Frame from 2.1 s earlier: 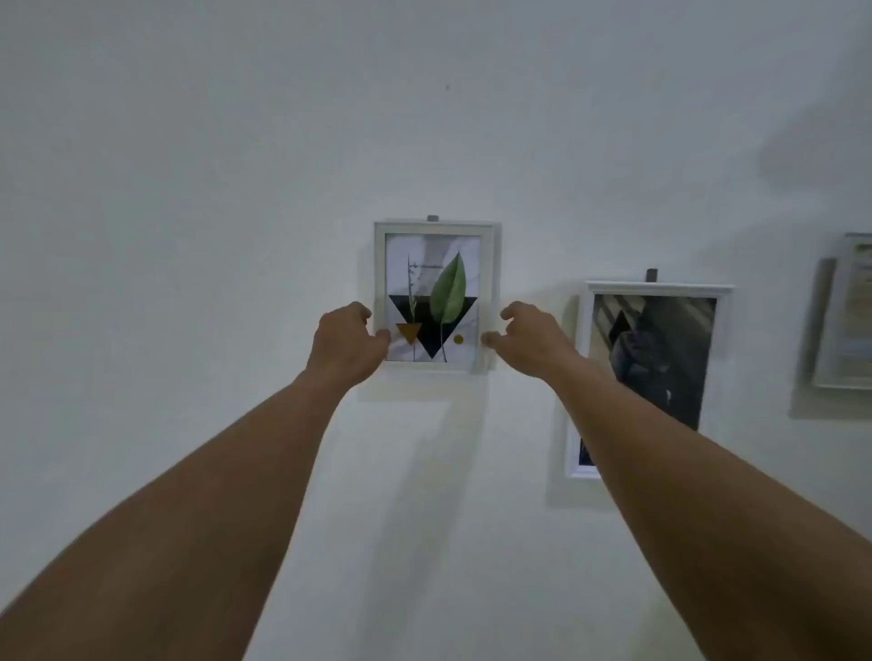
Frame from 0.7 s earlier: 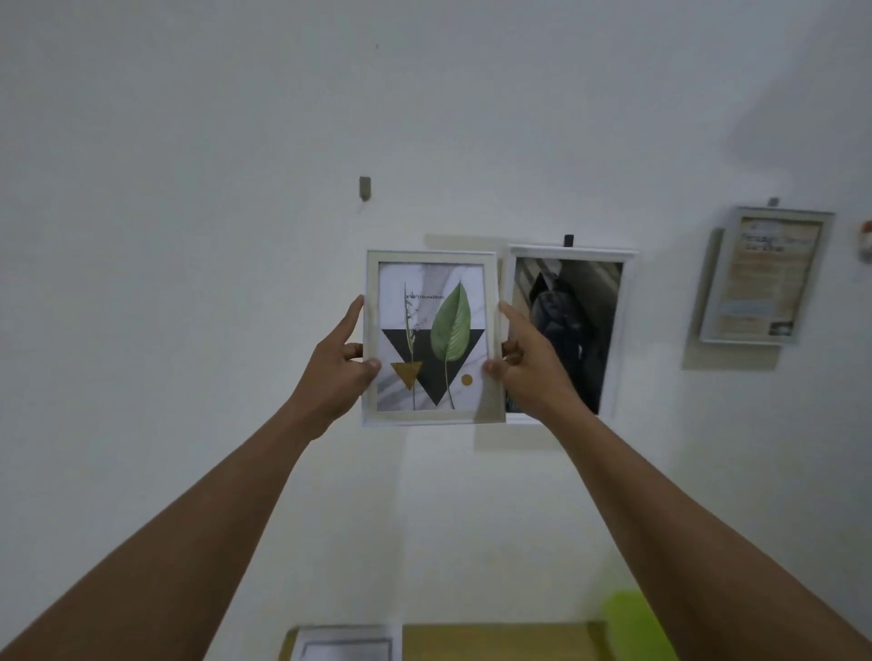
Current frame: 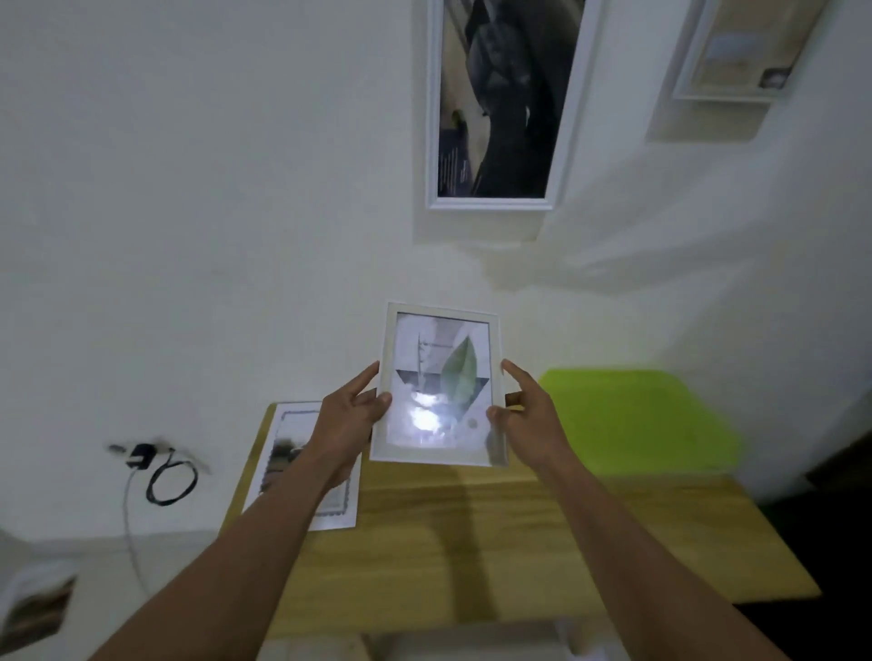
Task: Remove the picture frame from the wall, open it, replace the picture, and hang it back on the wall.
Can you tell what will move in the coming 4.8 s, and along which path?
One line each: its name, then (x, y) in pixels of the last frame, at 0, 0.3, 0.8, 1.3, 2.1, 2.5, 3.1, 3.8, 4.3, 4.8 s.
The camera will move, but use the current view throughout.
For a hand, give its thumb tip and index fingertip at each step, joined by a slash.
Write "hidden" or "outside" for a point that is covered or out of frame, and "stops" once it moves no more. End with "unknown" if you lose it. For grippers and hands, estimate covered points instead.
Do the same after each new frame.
white picture frame with grey back: (440, 384) (442, 430) (454, 440) (471, 450) (459, 493) (458, 503) stops
brown backing board: hidden hidden hidden (470, 453) (459, 495) (458, 505) stops
leaf and triangle print: (440, 383) (444, 431) (460, 449) hidden hidden hidden hidden hidden hidden hidden
left hand: (389, 397)/(382, 359) (399, 479)/(394, 413) (442, 479)/(449, 423) (460, 472)/(450, 433) (435, 512)/(411, 477) (435, 521)/(415, 499) (428, 563)/(412, 485) (429, 564)/(413, 486) (421, 564)/(419, 475) (419, 562)/(417, 472)
right hand: (493, 410)/(501, 361) (486, 460)/(496, 425) (444, 398)/(465, 369) (510, 428)/(511, 396) (487, 488)/(504, 446) (499, 498)/(499, 460) (468, 561)/(462, 553) (467, 563)/(461, 555) (499, 498)/(496, 477) (499, 501)/(493, 475)

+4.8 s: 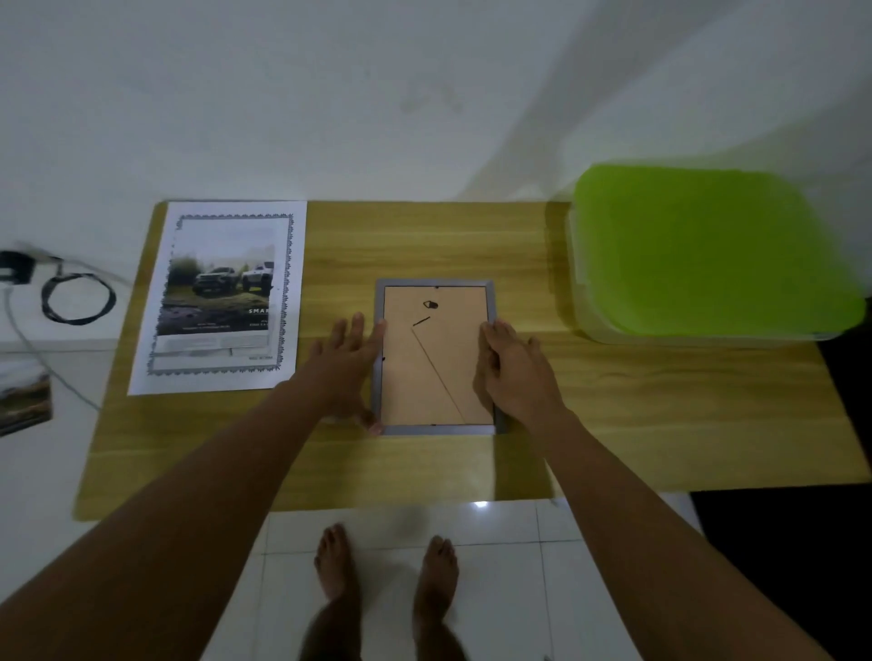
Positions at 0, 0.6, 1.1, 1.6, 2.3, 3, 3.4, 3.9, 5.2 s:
brown backing board: (435, 356) (435, 356) (435, 356) (435, 356) (435, 356) (435, 356) (430, 353) (433, 323) (512, 255)
left hand: (378, 431)/(379, 317) (389, 418)/(375, 305) (387, 419)/(375, 307) (387, 419)/(375, 308) (379, 417)/(372, 306) (380, 418)/(371, 305) (370, 416)/(368, 306) (368, 414)/(363, 304) (372, 403)/(361, 302)
right hand: (491, 358)/(487, 322) (456, 306)/(465, 275) (437, 277)/(437, 274) (437, 274)/(438, 273) (384, 350)/(428, 295) (405, 356)/(443, 306) (428, 357)/(453, 343) (434, 330)/(457, 315) (501, 265)/(532, 248)

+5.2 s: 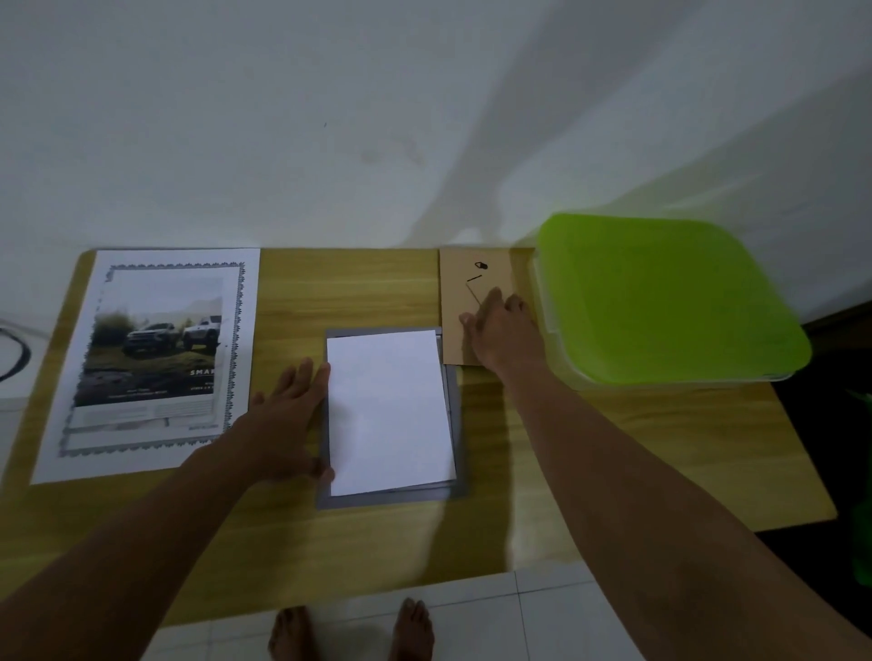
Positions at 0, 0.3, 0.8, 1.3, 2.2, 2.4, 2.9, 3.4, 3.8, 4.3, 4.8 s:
leaf and triangle print: (390, 412) (390, 412) (385, 414) (377, 418) (377, 418) (377, 422) (368, 416) (370, 408) (376, 413) (453, 451) (564, 510)
left hand: (335, 472)/(322, 358) (330, 478)/(316, 361) (329, 477)/(338, 365) (316, 474)/(324, 360) (341, 470)/(316, 375) (352, 461)/(317, 377) (348, 415)/(312, 376) (337, 387)/(332, 355) (366, 344)/(376, 335) (409, 440)/(386, 368) (531, 506)/(531, 450)
right hand: (469, 313)/(499, 294) (464, 320)/(485, 313) (468, 313)/(486, 309) (455, 314)/(487, 290) (395, 414)/(429, 360) (392, 418)/(415, 364) (384, 403)/(397, 355) (375, 395)/(391, 348) (386, 405)/(384, 347) (521, 466)/(525, 393) (603, 518)/(589, 488)

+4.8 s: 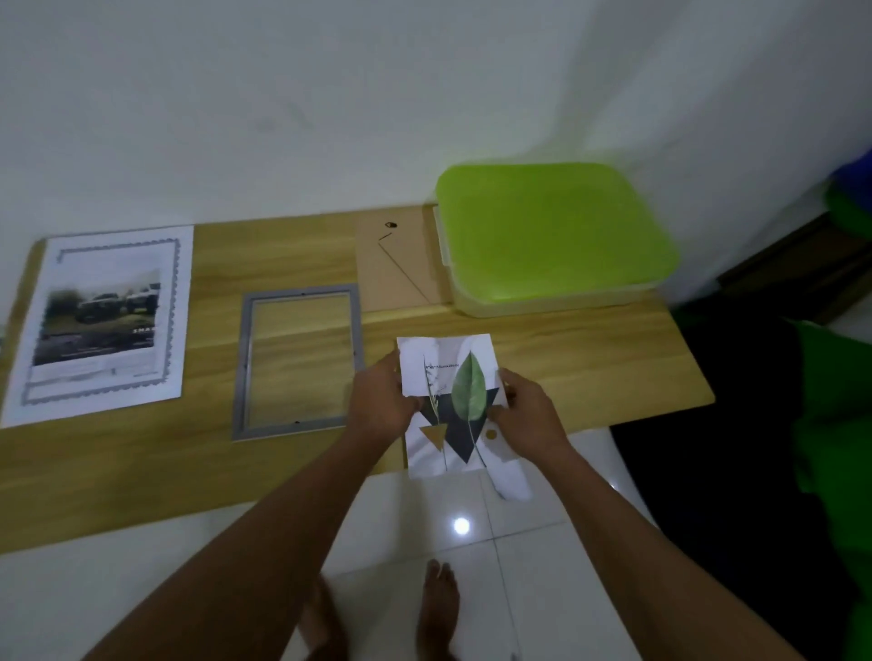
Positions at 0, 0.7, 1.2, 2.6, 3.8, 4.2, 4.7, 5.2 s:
pickup truck picture: (99, 316) (99, 316) (99, 316) (108, 314) (72, 290) (84, 274) (179, 283) (295, 357)
left hand: (426, 404)/(425, 360) (435, 400)/(414, 356) (430, 387)/(410, 345) (66, 339)/(43, 326) outside (18, 299)/(51, 262) (101, 292)/(90, 250) (233, 364)/(245, 309)
right hand: (495, 412)/(482, 390) (484, 400)/(488, 357) (477, 388)/(484, 347) (119, 329)/(147, 313) (80, 311)/(107, 300) (52, 254)/(63, 243) (201, 260)/(194, 225) (320, 352)/(301, 338)

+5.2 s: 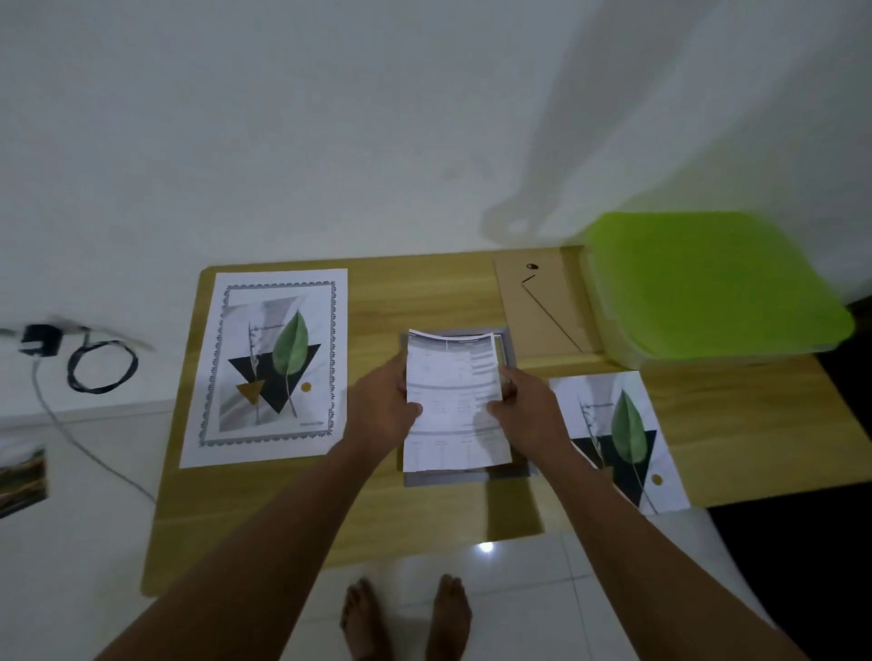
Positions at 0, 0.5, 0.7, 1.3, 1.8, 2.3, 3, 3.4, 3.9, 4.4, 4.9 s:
brown backing board: (542, 301) (542, 301) (542, 301) (534, 299) (539, 288) (501, 317) (462, 403) stops
left hand: (413, 410)/(422, 354) (435, 424)/(424, 375) (427, 416)/(414, 370) (407, 402)/(399, 363) (406, 404)/(402, 357) (413, 404)/(407, 361) (404, 425)/(401, 355) stops
right hand: (498, 403)/(492, 391) (487, 415)/(493, 380) (490, 400)/(494, 368) (547, 313)/(558, 292) (539, 286)/(560, 276) (493, 310)/(524, 301) (461, 394)/(481, 377) (451, 395)/(478, 384) (452, 406)/(463, 385) (455, 467)/(460, 394) (453, 460)/(458, 392)

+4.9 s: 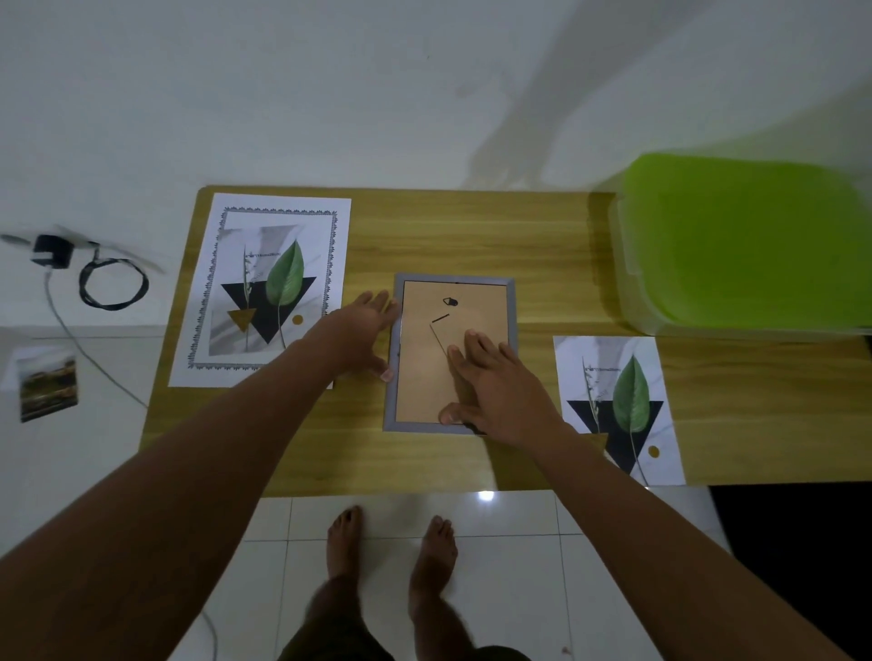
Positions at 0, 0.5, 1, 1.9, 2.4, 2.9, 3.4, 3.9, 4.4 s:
right hand: (438, 408)/(452, 340) (409, 344)/(453, 304) (405, 342)/(453, 298) (449, 324)/(458, 272) (449, 323)/(453, 283) (452, 321)/(469, 277) (479, 362)/(507, 348) (479, 376)/(512, 353) (482, 374)/(508, 352)

